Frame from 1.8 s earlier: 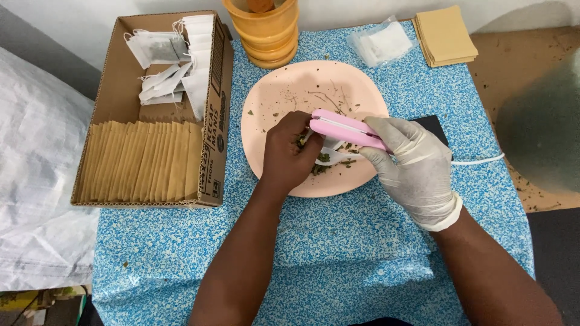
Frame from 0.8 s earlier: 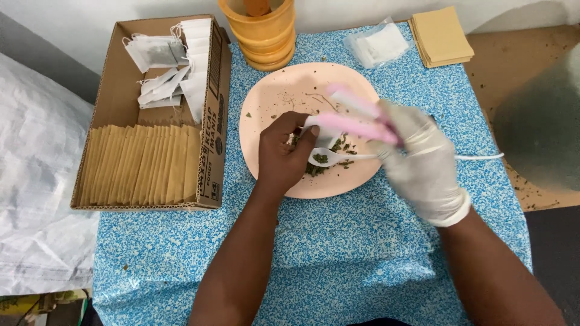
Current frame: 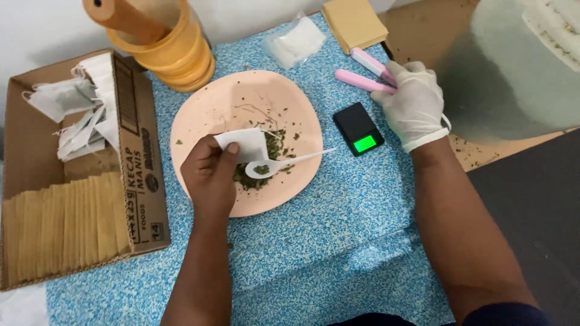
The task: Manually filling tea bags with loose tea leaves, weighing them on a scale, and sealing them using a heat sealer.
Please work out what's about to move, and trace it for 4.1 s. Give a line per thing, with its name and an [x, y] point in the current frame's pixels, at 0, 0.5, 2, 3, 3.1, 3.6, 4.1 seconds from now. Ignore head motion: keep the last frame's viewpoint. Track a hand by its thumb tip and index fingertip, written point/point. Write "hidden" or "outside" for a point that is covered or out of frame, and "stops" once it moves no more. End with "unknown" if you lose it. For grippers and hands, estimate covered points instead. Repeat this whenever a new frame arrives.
white filled tea bag: [244, 146] [251, 145] [225, 217] [217, 217] stops
brown paper envelope: [355, 22] [355, 22] [355, 22] [355, 22] [353, 20] outside [303, 69]
left hand: [233, 145]/[233, 142] [237, 143]/[241, 140] [215, 220]/[211, 213] [198, 224]/[184, 210] [199, 223]/[184, 208] [198, 224]/[185, 208] [195, 233]/[189, 218]
right hand: [372, 94]/[383, 78] [318, 116]/[321, 88] [391, 56]/[393, 35] [366, 24]/[382, 28] [368, 26]/[381, 31] [384, 7]/[391, 7] [338, 75]/[345, 54]

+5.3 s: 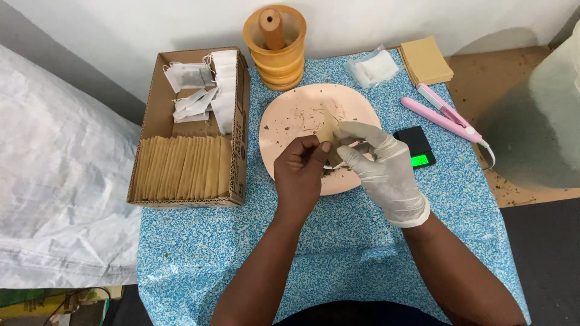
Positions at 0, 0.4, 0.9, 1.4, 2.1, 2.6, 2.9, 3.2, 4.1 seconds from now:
brown paper envelope: [330, 131] [330, 128] [332, 126] [326, 128] [341, 135] [347, 124] [355, 124] [361, 122] [367, 119]
left hand: [327, 144]/[329, 146] [332, 141]/[331, 144] [345, 145]/[341, 144] [345, 148]/[337, 146] [341, 146]/[339, 150] [353, 137]/[350, 138] [354, 132]/[351, 136] [360, 129]/[357, 134] [342, 123]/[346, 116]
right hand: [335, 149]/[340, 128] [332, 155]/[341, 127] [339, 159]/[346, 129] [343, 160]/[348, 135] [365, 148]/[353, 145] [360, 146]/[359, 133] [361, 142]/[361, 134] [369, 130]/[367, 122] [361, 132]/[371, 124]

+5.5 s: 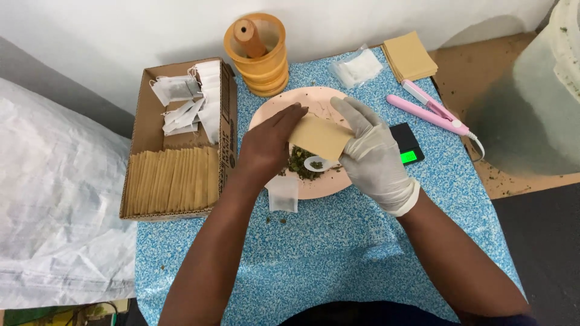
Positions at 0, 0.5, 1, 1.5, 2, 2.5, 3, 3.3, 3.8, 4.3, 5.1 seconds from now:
brown paper envelope: [321, 138] [317, 147] [307, 143] [312, 153] [309, 156] [305, 157] [303, 157] [301, 158] [296, 162] [285, 161] [255, 160]
left hand: [284, 130]/[305, 109] [308, 173]/[323, 119] [303, 169]/[312, 120] [309, 177]/[319, 130] [294, 177]/[313, 131] [281, 176]/[306, 136] [283, 173]/[306, 134] [287, 178]/[309, 137] [288, 178]/[304, 143] [277, 180]/[291, 141] [251, 176]/[260, 135]
right hand: [330, 151]/[336, 100] [336, 143]/[325, 137] [321, 155]/[321, 152] [314, 161]/[319, 160] [313, 168]/[305, 159] [308, 172]/[295, 154] [304, 174]/[293, 156] [296, 174]/[286, 158] [293, 174]/[290, 161] [293, 179]/[299, 171] [296, 180]/[282, 165]

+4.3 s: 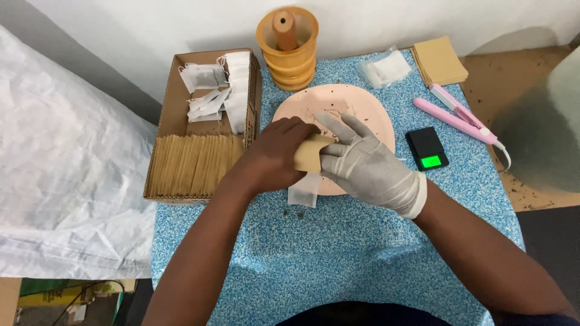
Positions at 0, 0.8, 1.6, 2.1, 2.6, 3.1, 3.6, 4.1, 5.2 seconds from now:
white filled tea bag: [304, 191] [304, 191] [304, 191] [304, 191] [304, 191] [304, 191] [304, 187] [367, 143] [353, 141]
brown paper envelope: [311, 153] [282, 149] [281, 150] [283, 151] [280, 150] [282, 151] [287, 152] [316, 150] [324, 154]
left hand: [302, 172]/[318, 134] [278, 165]/[290, 125] [278, 167]/[289, 127] [280, 166]/[291, 127] [276, 166]/[287, 127] [279, 166]/[291, 128] [286, 168]/[293, 128] [319, 162]/[306, 123] [323, 165]/[308, 128]
right hand: [317, 172]/[323, 164] [320, 173]/[307, 157] [315, 177]/[309, 159] [319, 191]/[300, 180] [339, 159]/[321, 149] [307, 174]/[296, 157] [302, 179]/[297, 169] [374, 131]/[380, 128] [356, 126]/[360, 127]

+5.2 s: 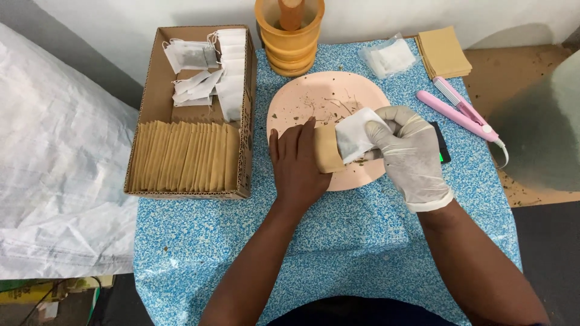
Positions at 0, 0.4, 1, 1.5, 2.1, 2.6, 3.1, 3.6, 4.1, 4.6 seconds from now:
white filled tea bag: [359, 135] [359, 135] [363, 134] [369, 139] [366, 144] [364, 147] [362, 152] [361, 161] [363, 168] hidden
brown paper envelope: [327, 149] [329, 148] [331, 146] [339, 148] [342, 147] [346, 149] [346, 150] [346, 157] [348, 160] [352, 164]
left hand: [325, 159]/[312, 120] [326, 160]/[314, 119] [330, 155]/[317, 115] [330, 156]/[327, 116] [331, 159]/[330, 116] [333, 163]/[337, 117] [335, 166]/[344, 119] [346, 178]/[364, 131] [345, 180]/[371, 137] [346, 181]/[381, 143]
right hand: [366, 120]/[369, 121] [367, 122]/[369, 121] [361, 138]/[375, 116] [362, 140]/[377, 112] [362, 140]/[379, 111] [356, 141]/[373, 112] [358, 140]/[370, 116] [366, 161]/[362, 147] [360, 162]/[357, 155] [353, 166]/[364, 166]

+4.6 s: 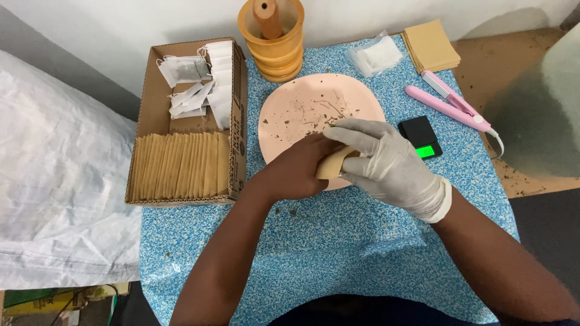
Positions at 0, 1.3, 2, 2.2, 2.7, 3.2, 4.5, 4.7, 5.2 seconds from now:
left hand: [328, 180]/[361, 140] [304, 157]/[330, 136] [310, 159]/[331, 133] [300, 155]/[327, 136] [294, 155]/[313, 135] [328, 181]/[339, 127] [323, 180]/[342, 136] [325, 178]/[343, 134] [333, 184]/[349, 141]
right hand: [333, 165]/[344, 164] [342, 164]/[349, 163] [342, 171]/[333, 146] [344, 168]/[336, 152] [345, 166]/[341, 148] [335, 167]/[335, 150] [340, 173]/[343, 157] [330, 169]/[334, 153] [336, 181]/[333, 166]

